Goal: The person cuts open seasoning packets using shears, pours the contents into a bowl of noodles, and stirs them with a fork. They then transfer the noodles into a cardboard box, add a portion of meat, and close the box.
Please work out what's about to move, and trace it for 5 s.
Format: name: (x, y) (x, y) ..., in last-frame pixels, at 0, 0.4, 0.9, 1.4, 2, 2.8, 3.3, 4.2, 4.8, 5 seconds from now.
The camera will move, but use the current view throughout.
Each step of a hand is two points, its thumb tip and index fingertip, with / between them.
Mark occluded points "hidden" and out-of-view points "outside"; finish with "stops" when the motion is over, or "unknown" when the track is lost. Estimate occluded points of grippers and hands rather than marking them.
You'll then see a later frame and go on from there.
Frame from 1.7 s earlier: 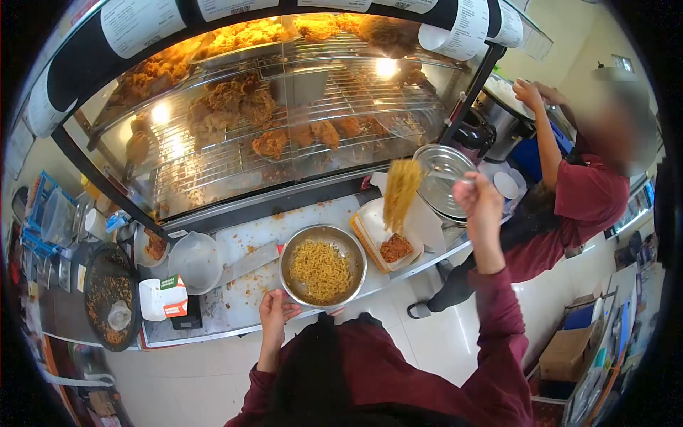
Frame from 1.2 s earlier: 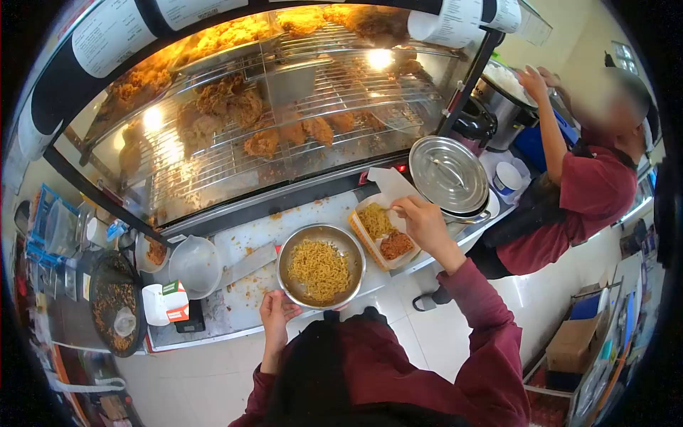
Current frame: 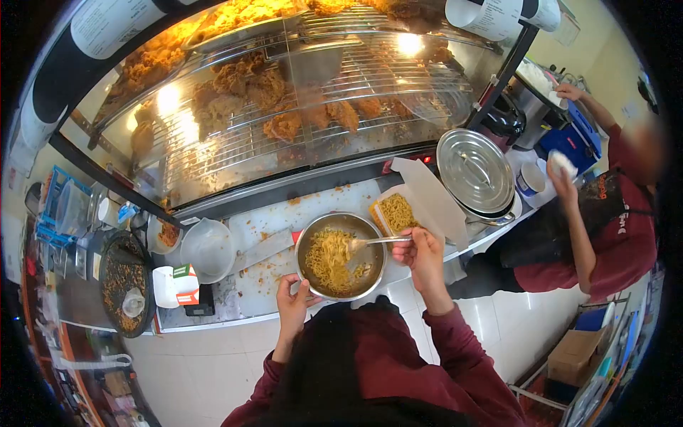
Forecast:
metal fork: (379, 241) (409, 181) (470, 131) (486, 149) (366, 246) (373, 235) (372, 235) (359, 269) (373, 228) (393, 197)
left hand: (306, 281)/(302, 279) (298, 278)/(300, 278) (298, 278)/(300, 277) (300, 280)/(301, 280) (294, 280)/(299, 280) (288, 283)/(297, 282) (284, 286)/(294, 285) (311, 287)/(306, 280) (288, 281)/(296, 280) (285, 278)/(293, 277)
right hand: (419, 228)/(404, 233) (476, 178)/(455, 177) (545, 150)/(521, 138) (555, 169)/(535, 157) (416, 233)/(402, 236) (424, 224)/(408, 229) (416, 224)/(402, 229) (389, 256)/(379, 261) (418, 211)/(401, 217) (460, 183)/(437, 185)

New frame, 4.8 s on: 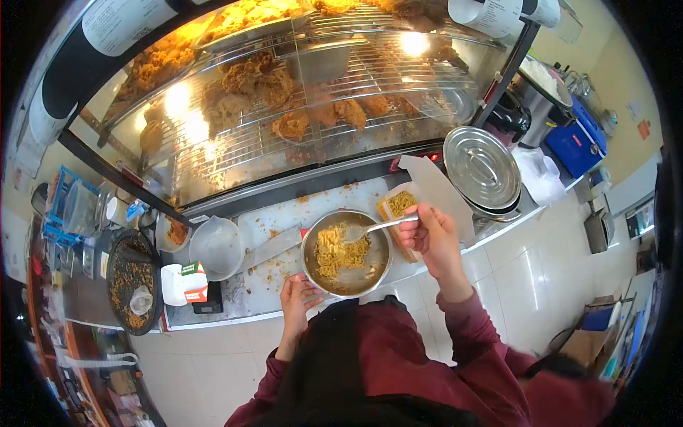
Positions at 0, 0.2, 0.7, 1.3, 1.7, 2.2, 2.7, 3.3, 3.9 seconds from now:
metal fork: (381, 225) (402, 193) (520, 100) (422, 221) (412, 231) (390, 263) stops
left hand: (297, 277)/(305, 277) (294, 274)/(302, 274) (288, 274)/(294, 272) (287, 287)/(294, 284) (293, 295)/(296, 293) (324, 349)/(372, 360) (361, 385)/(357, 378) (318, 313)/(313, 310) (307, 279)/(304, 281)
right hand: (425, 206)/(409, 212) (466, 176)/(444, 179) (578, 132)/(560, 114) (448, 226)/(448, 216) (434, 233)/(432, 223) (409, 268)/(407, 250) (418, 339)/(415, 338) (326, 281)/(326, 279) (313, 285)/(312, 273)

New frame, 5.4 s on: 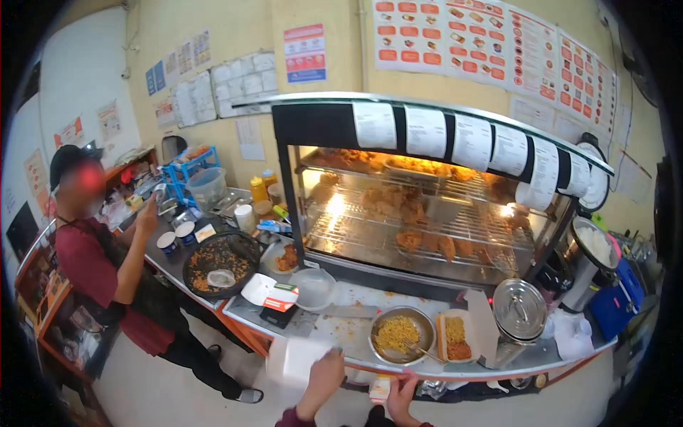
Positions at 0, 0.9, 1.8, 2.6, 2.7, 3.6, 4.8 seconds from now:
stainless steel bowl: (402, 335) (402, 335) (409, 334) (328, 294) (326, 295) (278, 304) (258, 305)
metal fork: (424, 352) (424, 352) (437, 337) (343, 324) (340, 325) (340, 333) (331, 319)
white cardboard takeout box with green side: (299, 363) (337, 319) stops
cooked yellow noodles: (397, 333) (397, 333) (397, 333) (332, 316) (332, 319) (322, 330) (322, 330)
left hand: (343, 356)/(337, 357) (375, 358)/(371, 363) (396, 354)/(391, 353) (304, 312)/(303, 313) (302, 314)/(301, 315) (276, 328)/(270, 327) (253, 334)/(249, 335)
right hand: (391, 379)/(404, 370) (428, 357)/(435, 352) (454, 342)/(451, 337) (355, 329)/(350, 322) (352, 331)/(347, 324) (348, 337)/(342, 330) (338, 315)/(336, 311)

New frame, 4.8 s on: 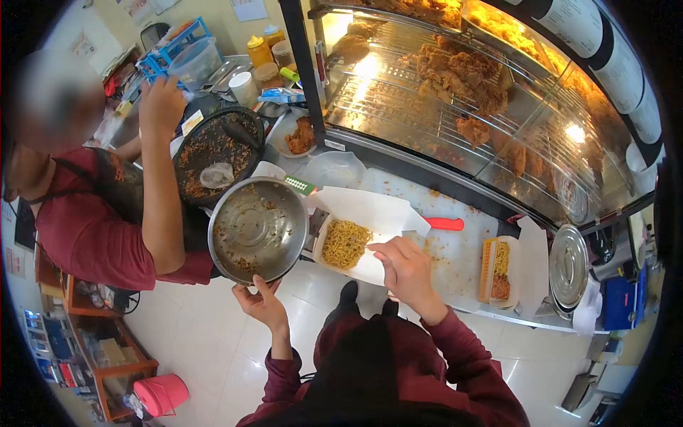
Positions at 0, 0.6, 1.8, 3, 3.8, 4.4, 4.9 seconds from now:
stainless steel bowl: (258, 231) (341, 241) (498, 266) (528, 257) (535, 251) (538, 248) (538, 243)
metal fork: (364, 247) (517, 297) (547, 254) (507, 295) (547, 276) (527, 284) (544, 290)
left hand: (255, 277)/(251, 277) (322, 290)/(309, 288) (461, 297)/(457, 289) (489, 288)/(485, 281) (500, 279)/(496, 275) (508, 281)/(510, 268) (511, 273)/(513, 256)
right hand: (379, 255)/(376, 249) (525, 313)/(518, 304) (549, 266)/(553, 260) (526, 314)/(517, 308) (559, 294)/(550, 287) (537, 312)/(532, 303) (550, 308)/(545, 299)

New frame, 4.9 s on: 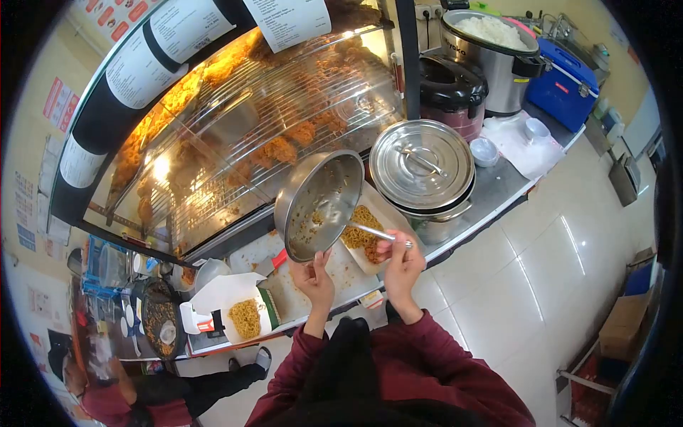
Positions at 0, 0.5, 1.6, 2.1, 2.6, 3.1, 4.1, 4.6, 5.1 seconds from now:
stainless steel bowl: (319, 205) (322, 204) (316, 202) (319, 200) (312, 210) (303, 224) (184, 376) (193, 373) (191, 373)
metal fork: (370, 231) (379, 232) (349, 232) (356, 225) (367, 227) (375, 230) (244, 303) (235, 310) (184, 303)
left hand: (319, 252)/(303, 240) (323, 249)/(318, 243) (324, 247)/(319, 241) (330, 246)/(331, 252) (320, 255)/(322, 266) (309, 270)/(307, 277) (206, 395)/(207, 396) (210, 393)/(215, 396) (209, 395)/(215, 399)
right hand: (400, 236)/(388, 233) (400, 234)/(392, 234) (380, 234)/(369, 234) (381, 244)/(375, 237) (394, 244)/(387, 239) (391, 243)/(386, 236) (255, 290)/(257, 294) (241, 287)/(244, 295) (184, 276)/(186, 284)

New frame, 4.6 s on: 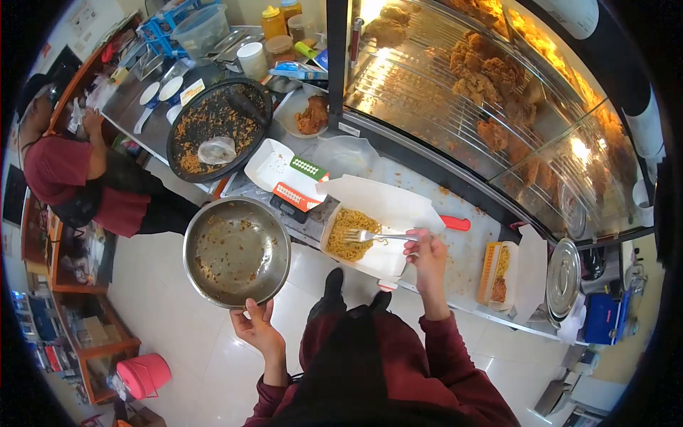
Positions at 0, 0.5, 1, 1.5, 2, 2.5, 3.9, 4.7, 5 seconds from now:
stainless steel bowl: (237, 253) (239, 254) (245, 252) (274, 244) (292, 243) (261, 251) (245, 251) (254, 247) (256, 247)
metal fork: (381, 236) (416, 214) (501, 197) (621, 261) (531, 278) (429, 254) (383, 248) (442, 178) (489, 142)
cooked yellow noodles: (351, 235) (353, 234) (353, 236) (353, 236) (353, 236) (353, 236) (353, 231) (384, 260) (395, 264)
left hand: (248, 301)/(249, 304) (247, 305)/(248, 311) (252, 308)/(253, 313) (278, 308)/(278, 310) (296, 305)/(294, 313) (272, 304)/(274, 311) (254, 302)/(257, 306) (258, 302)/(259, 307) (260, 303)/(262, 310)
right hand: (424, 230)/(410, 234) (488, 213)/(464, 212) (565, 222)/(545, 206) (625, 297)/(625, 277) (537, 291)/(540, 285) (447, 251)/(443, 251) (415, 240)/(404, 245) (518, 180)/(488, 174) (563, 162)/(535, 148)

